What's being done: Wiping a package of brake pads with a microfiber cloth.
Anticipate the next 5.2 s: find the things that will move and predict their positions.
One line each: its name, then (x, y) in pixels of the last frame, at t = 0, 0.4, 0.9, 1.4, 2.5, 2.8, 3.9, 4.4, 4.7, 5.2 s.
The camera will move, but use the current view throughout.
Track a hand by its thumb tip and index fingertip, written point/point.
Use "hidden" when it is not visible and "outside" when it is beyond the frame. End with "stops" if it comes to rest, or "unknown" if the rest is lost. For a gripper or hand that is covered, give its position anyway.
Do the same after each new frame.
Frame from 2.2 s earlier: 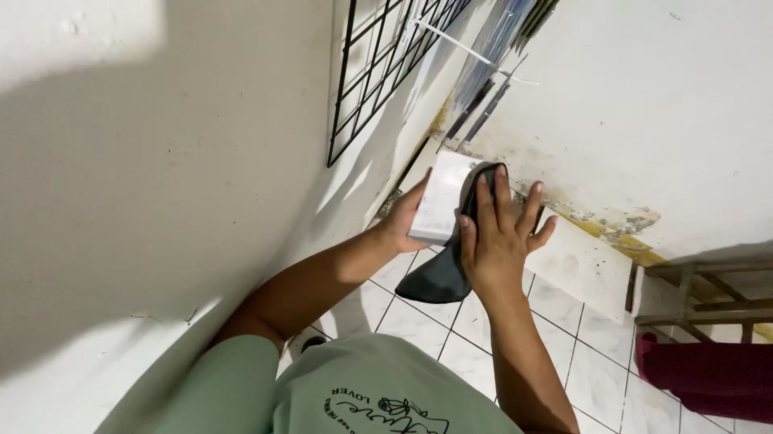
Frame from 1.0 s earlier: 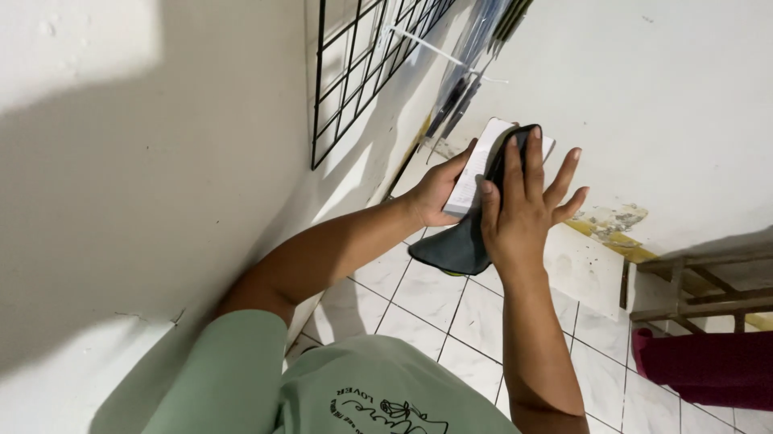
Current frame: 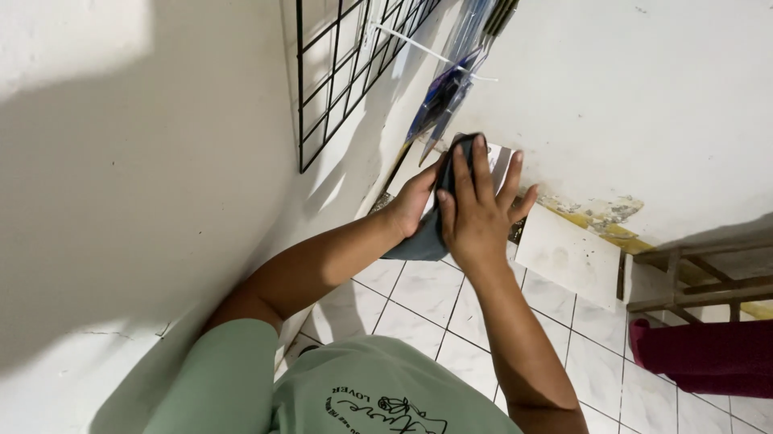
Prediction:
blue OSK brake pad package: (471, 187) (483, 191) (464, 175) (468, 176) (461, 186) (438, 170) (444, 184) (434, 183) (423, 179) (420, 186)
gray and yellow microfiber cloth: (440, 217) (444, 236) (447, 230) (422, 266) (411, 253) (402, 222) (405, 253) (403, 230) (404, 265) (408, 242)
left hand: (442, 151)/(457, 168) (454, 158)/(473, 177) (443, 141)/(469, 152) (437, 152)/(464, 159) (423, 146)/(453, 173) (400, 147)/(426, 164) (396, 165)/(427, 171) (386, 160)/(422, 173) (381, 156)/(415, 167) (401, 241)/(389, 157)
right hand: (439, 189)/(454, 147) (454, 180)/(473, 138) (457, 231)/(467, 197) (431, 249)/(424, 216) (415, 235)/(415, 201) (413, 200)/(416, 159) (416, 215)/(416, 176) (401, 229)/(395, 194) (407, 221)/(403, 184) (421, 225)/(416, 189)

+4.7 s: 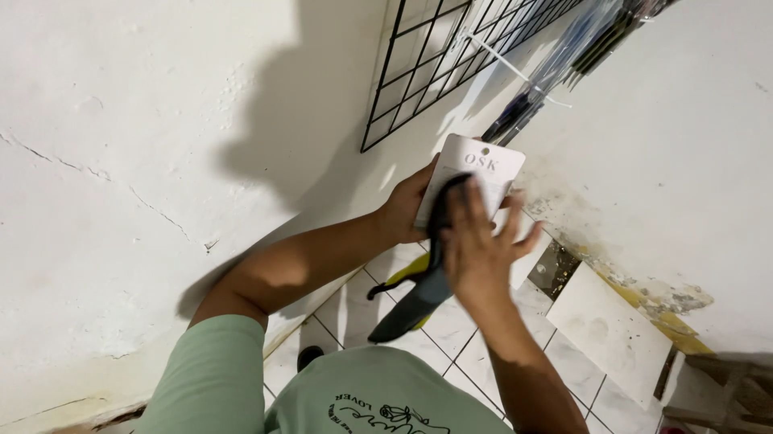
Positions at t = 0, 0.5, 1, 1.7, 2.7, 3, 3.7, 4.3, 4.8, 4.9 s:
blue OSK brake pad package: (470, 187) (465, 193) (465, 199) (471, 197) (470, 208) (468, 211) (473, 201) (473, 205) (474, 196) (475, 198)
gray and yellow microfiber cloth: (432, 268) (441, 246) (459, 240) (450, 261) (431, 282) (482, 330) (466, 242) (493, 258) stops
left hand: (433, 157)/(464, 174) (435, 243)/(441, 160) (417, 157)/(463, 174) (452, 184)/(470, 175) (450, 203)/(495, 199) (429, 185)/(499, 190) (436, 158)/(505, 192) (433, 166)/(487, 191) (434, 157)/(497, 172) (436, 160)/(499, 171)
right hand: (444, 225)/(449, 188) (457, 232)/(460, 196) (475, 218)/(500, 177) (459, 246)/(488, 209) (468, 256)/(465, 247) (561, 284)/(561, 261) (437, 266)/(436, 249) (483, 286)/(469, 277) (461, 288)/(471, 277) (445, 287)/(456, 270)

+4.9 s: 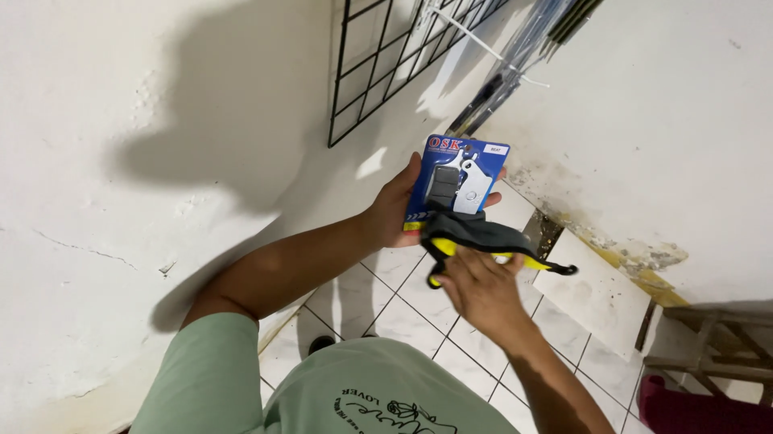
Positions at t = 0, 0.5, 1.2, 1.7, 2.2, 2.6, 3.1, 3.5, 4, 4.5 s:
blue OSK brake pad package: (457, 184) (458, 188) (471, 209) (474, 215) (455, 207) (460, 203) (459, 196) (456, 188) (527, 174) (524, 192)
gray and yellow microfiber cloth: (483, 240) (471, 242) (473, 225) (468, 223) (481, 229) (473, 246) (486, 243) (452, 255) (482, 245) (492, 261)
left hand: (412, 147)/(480, 154) (410, 153)/(475, 153) (426, 173)/(477, 201) (438, 187)/(464, 203) (415, 180)/(439, 198) (404, 183)/(440, 191) (410, 165)/(449, 183) (403, 162)/(439, 178) (484, 215)/(492, 160) (478, 228)/(487, 180)
right hand: (433, 277)/(444, 259) (422, 278)/(436, 259) (404, 249)/(430, 197) (439, 225)/(450, 187) (479, 219)/(484, 180) (491, 239)/(500, 196) (489, 250)/(500, 208) (478, 250)/(489, 220) (525, 214)/(531, 206) (523, 217)/(533, 213)

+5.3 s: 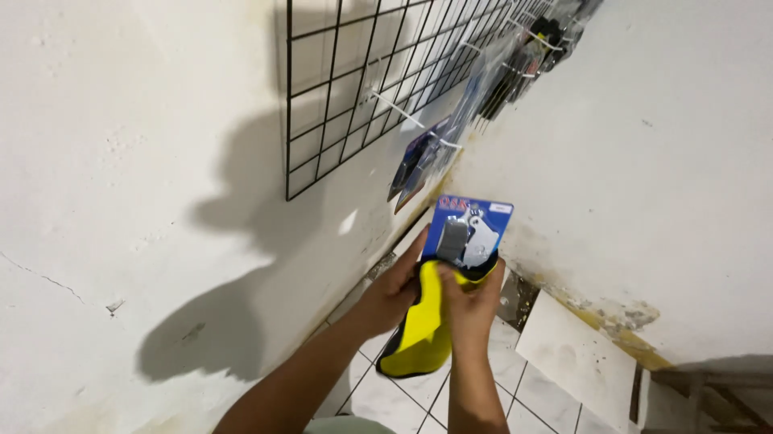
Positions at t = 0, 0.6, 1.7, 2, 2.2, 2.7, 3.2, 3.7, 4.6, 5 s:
blue OSK brake pad package: (466, 237) (469, 245) (451, 246) (458, 253) (460, 261) (453, 246) (442, 246) (455, 253) (462, 261) (463, 258)
gray and yellow microfiber cloth: (430, 313) (433, 313) (430, 320) (433, 311) (434, 317) (421, 325) (434, 330) (425, 322) (444, 304) (445, 301)
left hand: (416, 289)/(424, 225) (416, 297)/(425, 235) (418, 301)/(418, 235) (406, 293)/(419, 241) (405, 292)/(420, 246) (408, 286)/(413, 235) (404, 278)/(404, 231) (410, 291)/(414, 240) (419, 298)/(425, 249) (420, 296)/(427, 247)
right hand: (433, 269)/(471, 251) (426, 265)/(472, 247) (452, 266)/(460, 255) (436, 278)/(458, 262) (422, 288)/(461, 260) (459, 277)/(449, 274) (450, 277)/(444, 285) (453, 271)/(459, 256) (452, 287)/(497, 248) (454, 289)/(516, 236)

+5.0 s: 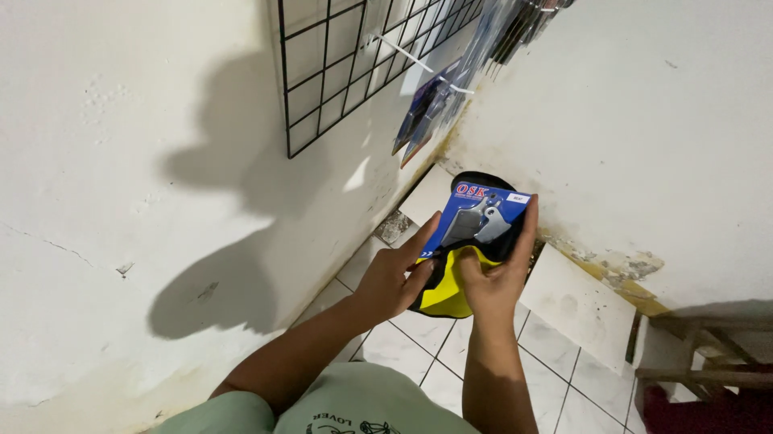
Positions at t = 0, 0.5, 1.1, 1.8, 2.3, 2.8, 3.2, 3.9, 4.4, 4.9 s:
blue OSK brake pad package: (476, 224) (471, 228) (473, 231) (474, 228) (474, 228) (477, 234) (476, 238) (475, 239) (468, 222) (465, 213)
gray and yellow microfiber cloth: (457, 269) (452, 275) (455, 278) (456, 269) (456, 268) (468, 260) (470, 255) (467, 260) (458, 256) (446, 267)
left hand: (430, 265)/(438, 213) (430, 265)/(439, 208) (428, 272)/(437, 218) (429, 269)/(438, 215) (429, 268)/(440, 217) (429, 272)/(444, 226) (428, 271)/(445, 232) (428, 271)/(441, 232) (424, 258)/(428, 209) (425, 255)/(422, 201)
right hand: (466, 256)/(534, 200) (463, 258)/(524, 204) (465, 260)/(529, 206) (463, 258)/(532, 201) (474, 251)/(531, 198) (491, 236)/(537, 184) (491, 239)/(534, 186) (484, 242)/(530, 192) (470, 237)/(544, 192) (468, 234)/(524, 191)

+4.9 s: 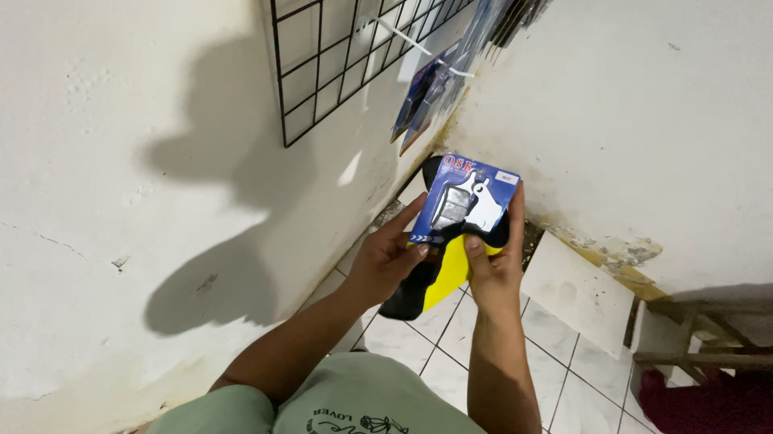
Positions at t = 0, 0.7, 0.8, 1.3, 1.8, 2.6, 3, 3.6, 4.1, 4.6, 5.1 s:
gray and yellow microfiber cloth: (444, 260) (444, 263) (443, 265) (442, 268) (444, 268) (440, 258) (444, 271) (445, 274) (446, 268) (445, 273) (443, 279)
right hand: (467, 227)/(526, 184) (452, 248)/(502, 209) (457, 250)/(490, 209) (460, 251)/(506, 204) (441, 261)/(501, 198) (445, 231)/(502, 192) (454, 230)/(494, 193) (470, 231)/(479, 203) (451, 239)/(482, 222) (456, 237)/(478, 215) (462, 243)/(471, 221)

